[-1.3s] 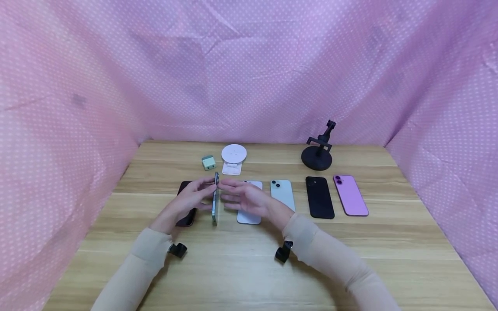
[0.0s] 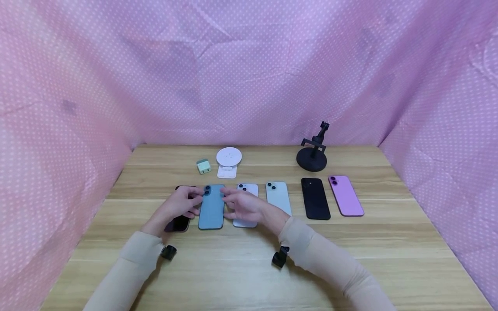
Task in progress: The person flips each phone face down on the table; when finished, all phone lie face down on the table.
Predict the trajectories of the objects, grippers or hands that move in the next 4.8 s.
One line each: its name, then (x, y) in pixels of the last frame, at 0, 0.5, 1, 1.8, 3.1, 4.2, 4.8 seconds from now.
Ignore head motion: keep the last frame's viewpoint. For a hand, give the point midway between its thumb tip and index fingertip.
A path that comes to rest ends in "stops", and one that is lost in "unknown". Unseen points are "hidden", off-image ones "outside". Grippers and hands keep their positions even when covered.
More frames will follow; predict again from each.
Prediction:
pink phone with black screen: (181, 212) (181, 212) (181, 212) (181, 212) (182, 205) stops
left hand: (199, 197) (199, 198) (185, 196) (172, 193) (174, 193) (180, 187) (178, 186)
right hand: (219, 195) (217, 197) (218, 188) (195, 193) (191, 189) (187, 187) (184, 192)

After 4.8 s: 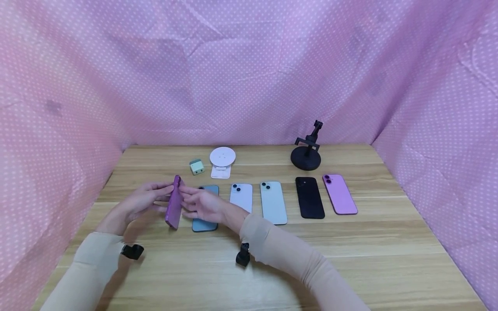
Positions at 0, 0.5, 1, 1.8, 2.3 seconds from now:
left hand: (170, 187) (163, 189) (161, 197) (162, 199) unknown

